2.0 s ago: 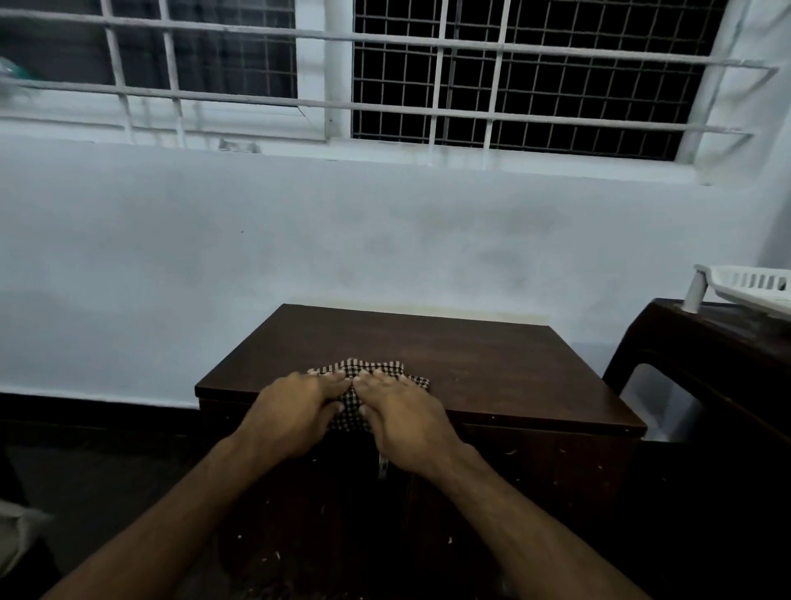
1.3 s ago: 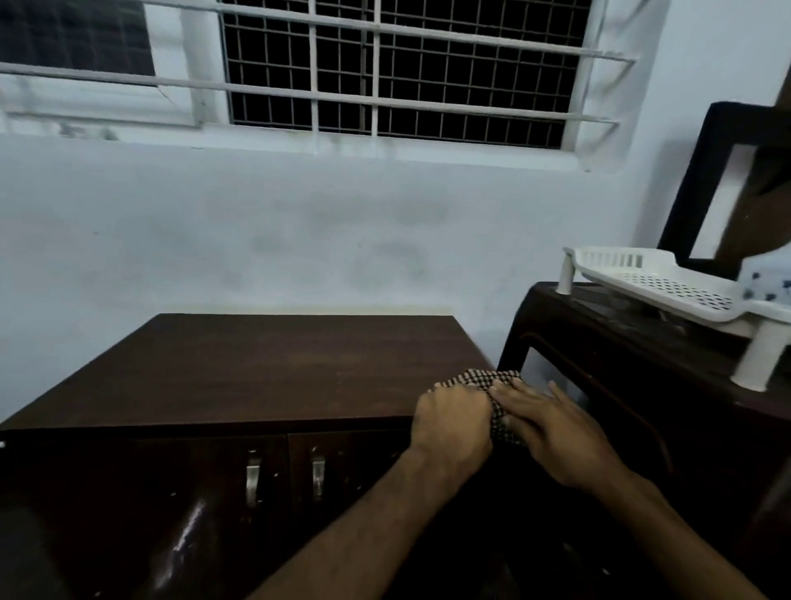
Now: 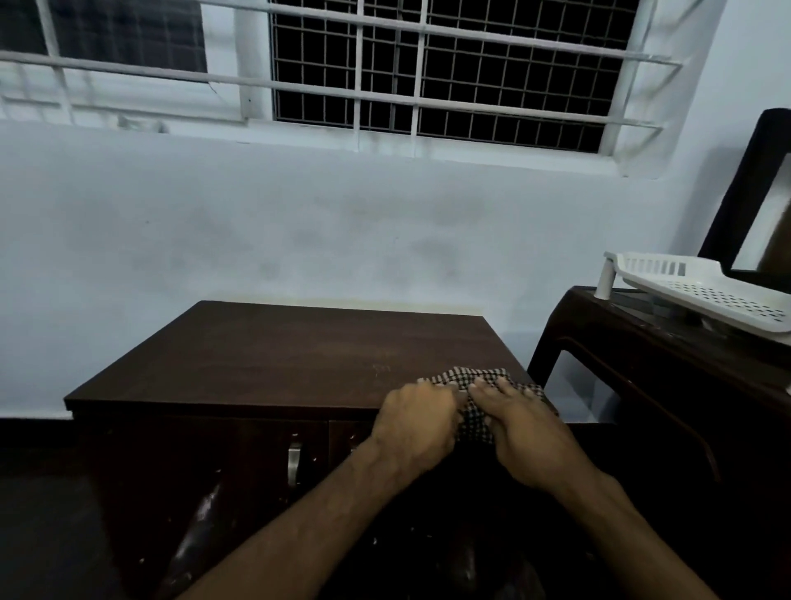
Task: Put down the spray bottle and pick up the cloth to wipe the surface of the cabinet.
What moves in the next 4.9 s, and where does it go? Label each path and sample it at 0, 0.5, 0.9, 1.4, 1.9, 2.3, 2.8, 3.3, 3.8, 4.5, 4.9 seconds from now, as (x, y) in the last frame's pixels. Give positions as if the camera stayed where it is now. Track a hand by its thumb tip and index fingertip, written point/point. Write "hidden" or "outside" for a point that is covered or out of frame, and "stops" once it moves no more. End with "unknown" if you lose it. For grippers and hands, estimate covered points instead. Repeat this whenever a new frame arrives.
black and white checkered cloth: (473, 396) (362, 368) (378, 397) (517, 396) (461, 384) (406, 378) (456, 378) (483, 387) (502, 396) (474, 332) (466, 317)
left hand: (457, 413)/(463, 394) (348, 373)/(356, 368) (370, 411)/(371, 397) (501, 402)/(495, 407) (456, 389)/(446, 390) (396, 386)/(393, 387) (450, 390)/(442, 390) (477, 405)/(477, 384) (497, 415)/(495, 387) (471, 338)/(468, 332) (462, 323)/(458, 318)
right hand: (494, 412)/(468, 374) (380, 378)/(359, 355) (392, 414)/(379, 381) (529, 406)/(507, 378) (465, 386)/(459, 367) (408, 385)/(407, 362) (459, 387)/(460, 364) (492, 390)/(489, 369) (514, 396)/(508, 374) (483, 333)/(482, 332) (474, 322)/(473, 318)

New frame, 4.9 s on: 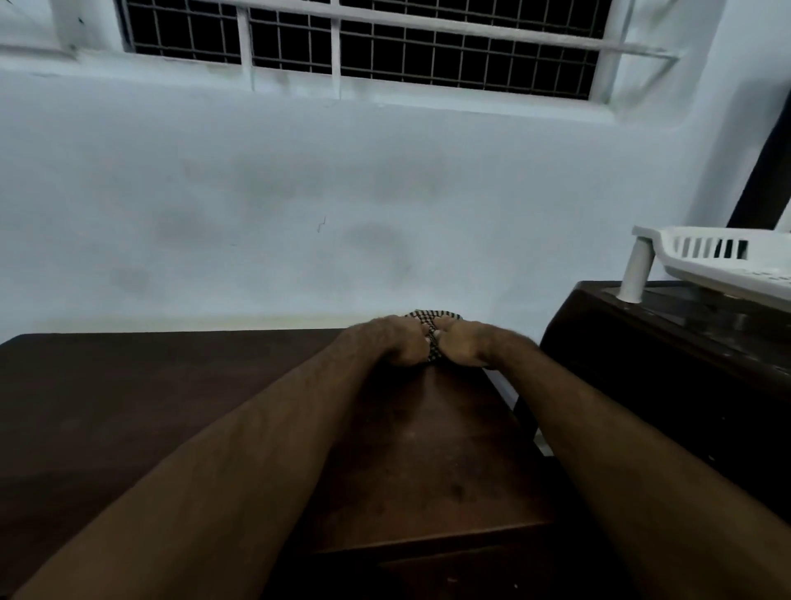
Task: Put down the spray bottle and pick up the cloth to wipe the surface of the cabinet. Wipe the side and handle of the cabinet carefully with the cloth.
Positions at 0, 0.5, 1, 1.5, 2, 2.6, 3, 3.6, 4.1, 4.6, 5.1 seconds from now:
black and white checkered cloth: (433, 330) (472, 415) (447, 425) (143, 479) outside (202, 334) (416, 322) (473, 455) (492, 531) outside outside
left hand: (426, 340)/(421, 331) (468, 447)/(461, 420) (439, 457)/(450, 415) outside/(156, 449) outside (193, 345)/(212, 325) unknown
right hand: (443, 338)/(442, 330) (485, 425)/(482, 395) (454, 434)/(469, 393) (129, 493)/(207, 422) outside (201, 340)/(224, 319) (423, 334)/(429, 321) (485, 475)/(486, 421) (526, 569)/(501, 503) outside outside

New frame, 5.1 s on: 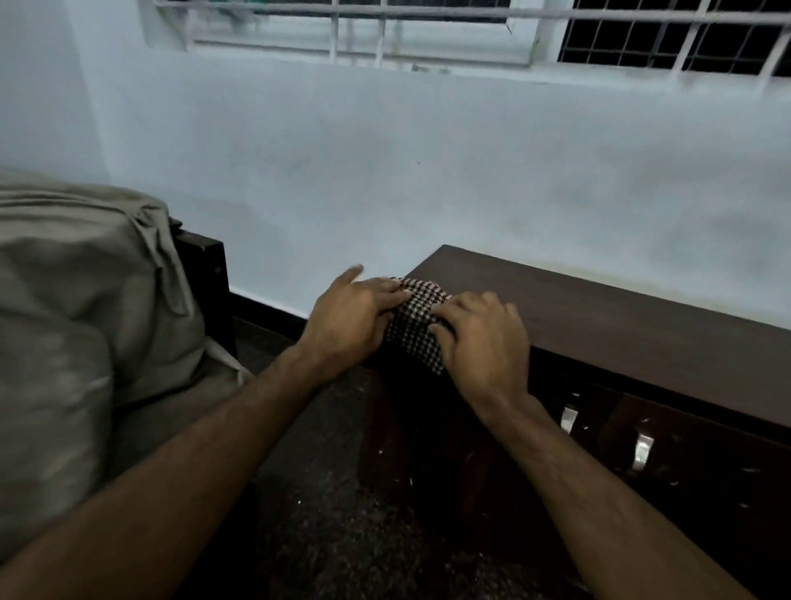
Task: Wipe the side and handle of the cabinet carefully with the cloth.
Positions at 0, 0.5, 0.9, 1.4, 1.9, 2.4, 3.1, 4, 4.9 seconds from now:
black and white checkered cloth: (418, 318) (440, 337) (436, 337) (419, 356) (405, 375) (390, 377) (368, 467) (405, 484) (486, 534)
left hand: (386, 315)/(407, 295) (408, 348)/(397, 338) (417, 341)/(400, 334) (406, 348)/(390, 353) (389, 367)/(382, 372) (373, 377)/(374, 382) (358, 474)/(361, 466) (402, 484)/(403, 486) (478, 536)/(478, 529)
right hand: (434, 326)/(436, 312) (436, 371)/(438, 345) (438, 351)/(442, 362) (432, 353)/(423, 370) (418, 369)/(406, 387) (404, 377)/(394, 392) (377, 477)/(373, 484) (419, 497)/(414, 499) (497, 541)/(489, 549)

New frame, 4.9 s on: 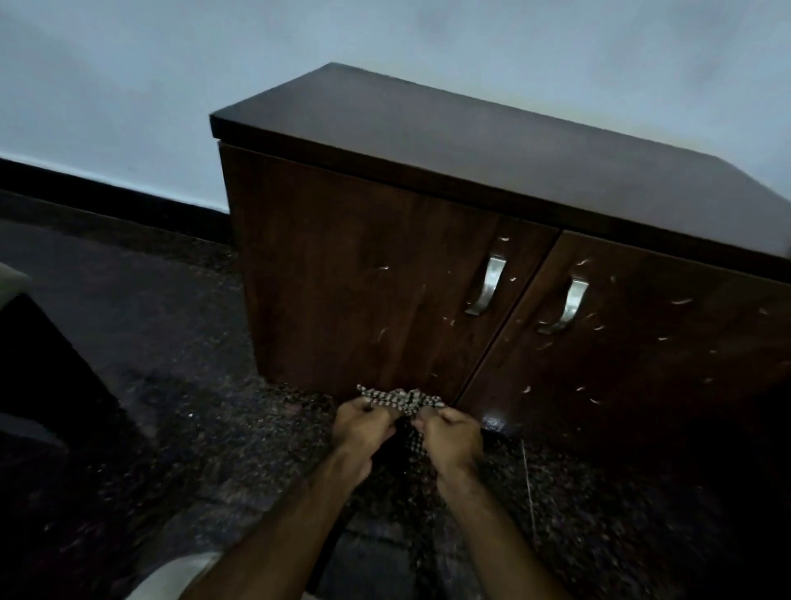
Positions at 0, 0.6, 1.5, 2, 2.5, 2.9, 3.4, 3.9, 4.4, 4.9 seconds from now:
black and white checkered cloth: (408, 406) (426, 362) (404, 332) (389, 303) (412, 269) (484, 236) (497, 243) (509, 246) (492, 258) (482, 259)
left hand: (401, 407)/(400, 402) (409, 367)/(407, 361) (388, 336)/(388, 330) (365, 319)/(371, 307) (399, 277)/(393, 275) (480, 237)/(462, 236) (503, 230)/(473, 239) (497, 237)/(479, 239) (488, 259)/(467, 262) (478, 272)/(467, 259)
right hand: (419, 410)/(411, 419) (444, 364)/(436, 384) (424, 331)/(410, 348) (404, 307)/(403, 317) (426, 286)/(425, 290) (512, 248)/(514, 250) (520, 254)/(516, 264) (516, 275)/(502, 278) (513, 282)/(502, 284) (522, 269)/(508, 266)

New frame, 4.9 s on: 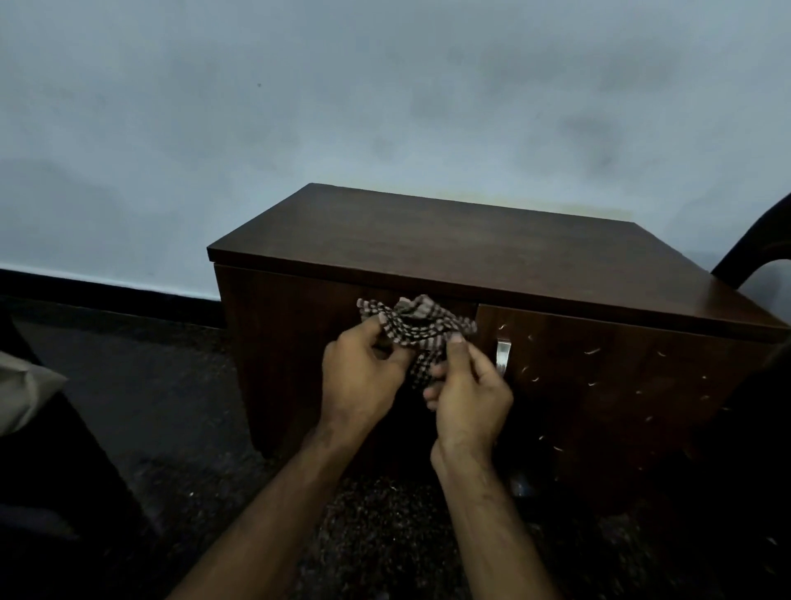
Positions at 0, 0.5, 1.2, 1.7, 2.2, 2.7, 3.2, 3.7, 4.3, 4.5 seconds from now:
black and white checkered cloth: (420, 332) (425, 350) (410, 365) (413, 380) (441, 447) (453, 469) (477, 406) (452, 431) (449, 424) (447, 418)
left hand: (416, 343)/(409, 333) (423, 358)/(421, 348) (408, 384)/(414, 375) (412, 399)/(416, 387) (367, 405)/(365, 428) (436, 434)/(428, 381) (413, 368)/(409, 347) (418, 363)/(421, 342) (422, 357)/(417, 343) (422, 358)/(421, 346)
right hand: (454, 337)/(444, 335) (450, 373)/(435, 364) (424, 384)/(434, 373) (429, 393)/(441, 370) (456, 437)/(449, 407) (509, 438)/(467, 432) (477, 367)/(482, 349) (443, 381)/(434, 354) (445, 355)/(443, 335) (446, 359)/(442, 336)

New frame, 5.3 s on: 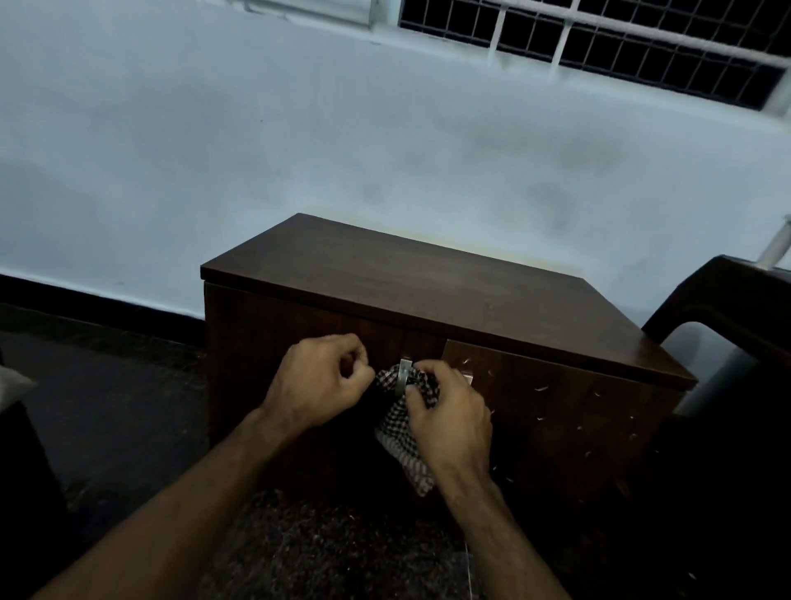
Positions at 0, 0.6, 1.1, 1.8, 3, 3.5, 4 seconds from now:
black and white checkered cloth: (402, 424) (403, 424) (398, 433) (397, 437) (397, 448) (400, 437) (401, 422)
left hand: (364, 364)/(361, 366) (384, 395)/(376, 394) (394, 374)/(392, 368) (390, 379)/(389, 376) (392, 379)/(391, 374) (387, 391)/(385, 393) (382, 397)/(380, 393)
right hand: (409, 384)/(417, 361) (408, 394)/(413, 366) (415, 419)/(421, 405) (413, 429)/(414, 406) (417, 432)/(418, 403) (412, 401)/(412, 381) (413, 393)/(417, 377)

